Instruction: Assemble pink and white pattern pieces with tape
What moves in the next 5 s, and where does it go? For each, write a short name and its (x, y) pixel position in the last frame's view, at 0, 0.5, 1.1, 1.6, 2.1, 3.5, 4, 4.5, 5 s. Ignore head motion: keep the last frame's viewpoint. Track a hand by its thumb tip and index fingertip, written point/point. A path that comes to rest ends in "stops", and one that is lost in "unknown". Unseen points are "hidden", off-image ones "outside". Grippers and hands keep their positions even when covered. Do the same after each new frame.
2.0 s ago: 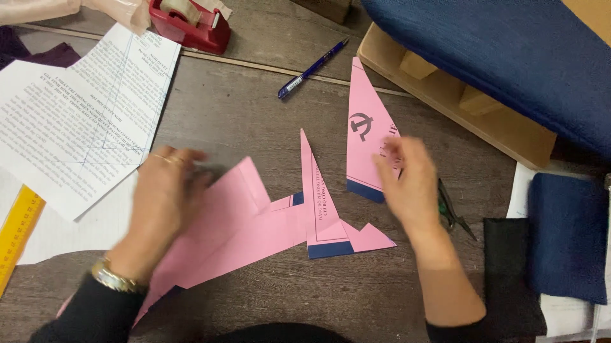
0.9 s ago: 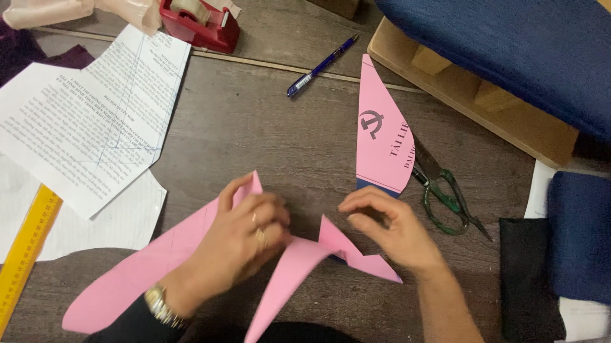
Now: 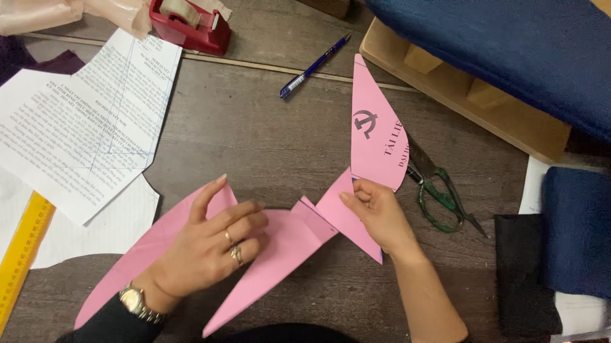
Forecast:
long curved pink pattern strip with pointed end: (162, 243) (263, 233) (263, 242) (221, 234) (219, 240) (181, 267) (180, 254) (180, 258) outside
left hand: (259, 236)/(253, 245) (263, 215)/(265, 216) (244, 228)/(249, 227) (238, 178)/(231, 174) (245, 178)/(239, 161) (159, 273)/(157, 252) (134, 287)/(136, 269) (128, 298)/(127, 305) outside
right hand: (341, 194)/(340, 202) (353, 190)/(349, 166) (360, 194)/(342, 184) (342, 215)/(345, 221) (341, 212)/(345, 223) (326, 229)/(342, 262) (301, 203)/(307, 174) (304, 202)/(307, 181) (385, 145)/(373, 145)

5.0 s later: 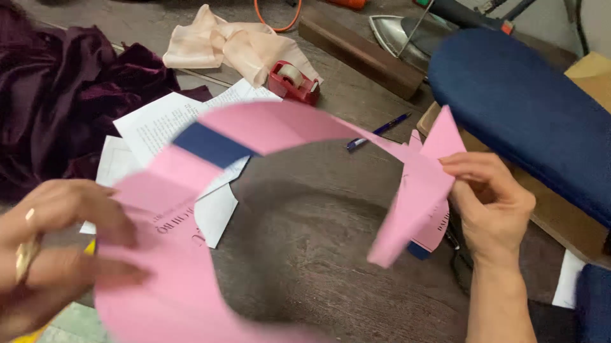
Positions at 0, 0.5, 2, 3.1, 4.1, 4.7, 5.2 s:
long curved pink pattern strip with pointed end: (224, 133) (239, 178) (265, 202) (416, 187) (517, 270) (461, 246) (450, 237)
left hand: (97, 274)/(149, 276) (146, 251)/(128, 221) (268, 260)/(262, 263) (212, 225)/(198, 211) (314, 242)/(300, 224) (320, 245)/(321, 247) (266, 199)/(269, 197)
right hand: (454, 176)/(447, 173) (403, 233)/(396, 235) (292, 153)/(286, 140) (454, 155)/(449, 161) outside (504, 227)/(501, 234) (528, 261)/(523, 268)

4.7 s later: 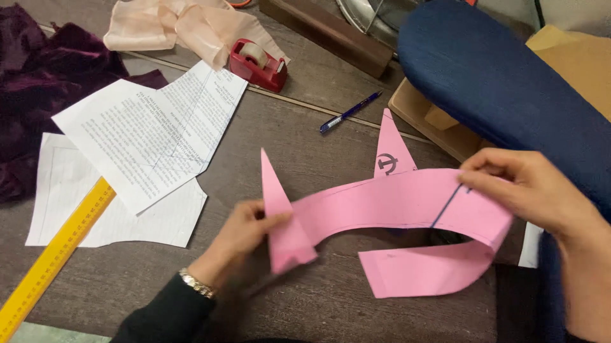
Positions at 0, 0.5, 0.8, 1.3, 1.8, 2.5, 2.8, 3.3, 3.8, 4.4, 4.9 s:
long curved pink pattern strip with pointed end: (420, 200) (408, 192) (432, 179) (395, 203) (387, 198) (397, 195) (401, 195) (408, 176) stops
white pattern piece with printed text: (151, 133) (151, 133) (151, 133) (151, 133) (151, 133) (163, 117) (115, 61) (307, 169) (304, 172) (314, 175) (313, 167)
left hand: (288, 215)/(290, 217) (227, 170)/(231, 169) (248, 179)/(256, 174) (276, 250)/(260, 221) (199, 205)/(198, 194) (115, 161)/(106, 164) (36, 194)/(43, 193) (239, 172)/(239, 167) (235, 174)/(233, 166) (232, 215)/(205, 181) (238, 224)/(241, 202)
right hand: (458, 179)/(456, 186) (480, 209)/(476, 217) (505, 189)/(515, 200) (345, 212)/(341, 191) (277, 239)/(267, 206) (277, 250)/(267, 250) (273, 253)/(272, 256) (330, 237)/(327, 249) (399, 179)/(399, 174) (362, 216)/(361, 199) (362, 216)/(364, 198)

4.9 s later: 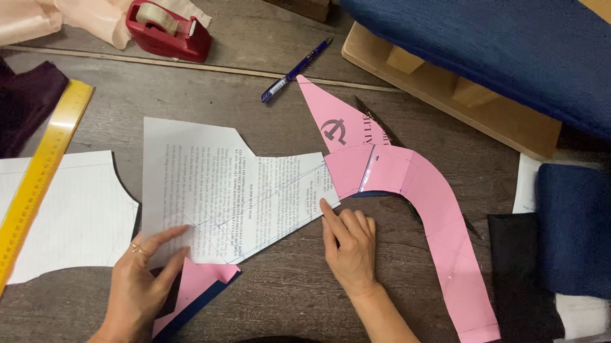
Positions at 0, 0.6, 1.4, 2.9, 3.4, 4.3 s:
white pattern piece with printed text: (232, 192) (238, 191) (232, 188) (230, 186) (237, 180) (240, 173)
left hand: (184, 255)/(184, 229) (181, 248)/(181, 227) (175, 246)/(173, 229) (170, 244)/(168, 227) (169, 243)/(166, 227) (169, 242)/(163, 226)

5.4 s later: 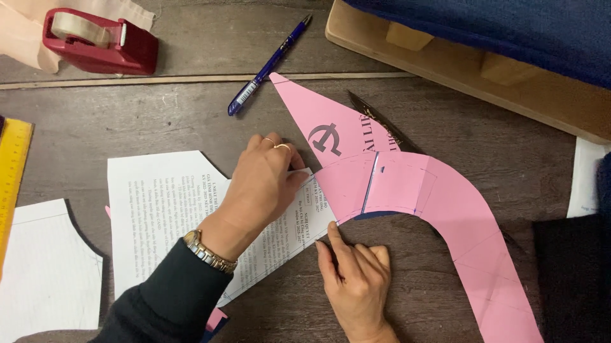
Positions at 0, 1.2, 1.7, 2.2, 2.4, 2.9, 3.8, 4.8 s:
white pattern piece with printed text: (196, 219) (203, 223) (206, 227) (204, 227) (203, 227) (204, 226) (202, 232) (197, 224)
left hand: (303, 175)/(299, 172) (302, 176)/(310, 183) (318, 231)/(319, 196) (321, 232)/(321, 215) (321, 231)/(321, 216) (317, 235)/(322, 221) (315, 237)/(319, 225) (299, 172)/(289, 171)
right hand: (317, 241)/(331, 224) (318, 241)/(331, 226) (327, 242)/(332, 231) (351, 238)/(343, 223) (342, 248)/(328, 234) (341, 245)/(330, 232) (323, 216)/(302, 196) (313, 223)/(303, 204)

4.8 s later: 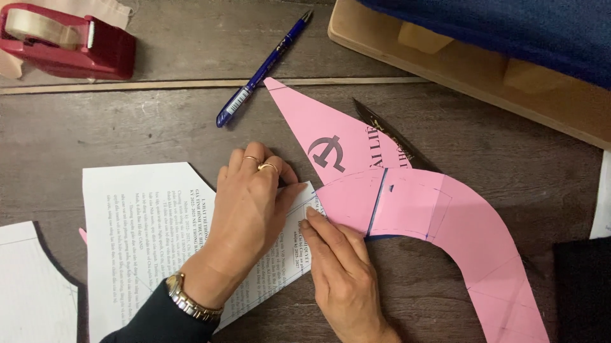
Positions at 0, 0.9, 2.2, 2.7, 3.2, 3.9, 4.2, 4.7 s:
white pattern piece with printed text: (186, 246) (186, 243) (188, 246) (189, 244) (198, 225) (229, 205) (216, 202) (200, 195)
left hand: (299, 184)/(288, 182) (301, 185)/(291, 186) (311, 240)/(309, 206) (321, 242)/(315, 210) (301, 230)/(316, 201) (201, 244)/(187, 212) (152, 250)/(95, 229) (129, 246)/(109, 240)
right hand: (314, 245)/(303, 223) (313, 244)/(302, 223) (346, 230)/(338, 211) (328, 236)/(334, 227) (320, 229)/(324, 224) (298, 236)/(335, 202) (295, 232)/(333, 198) (287, 227)/(325, 191)

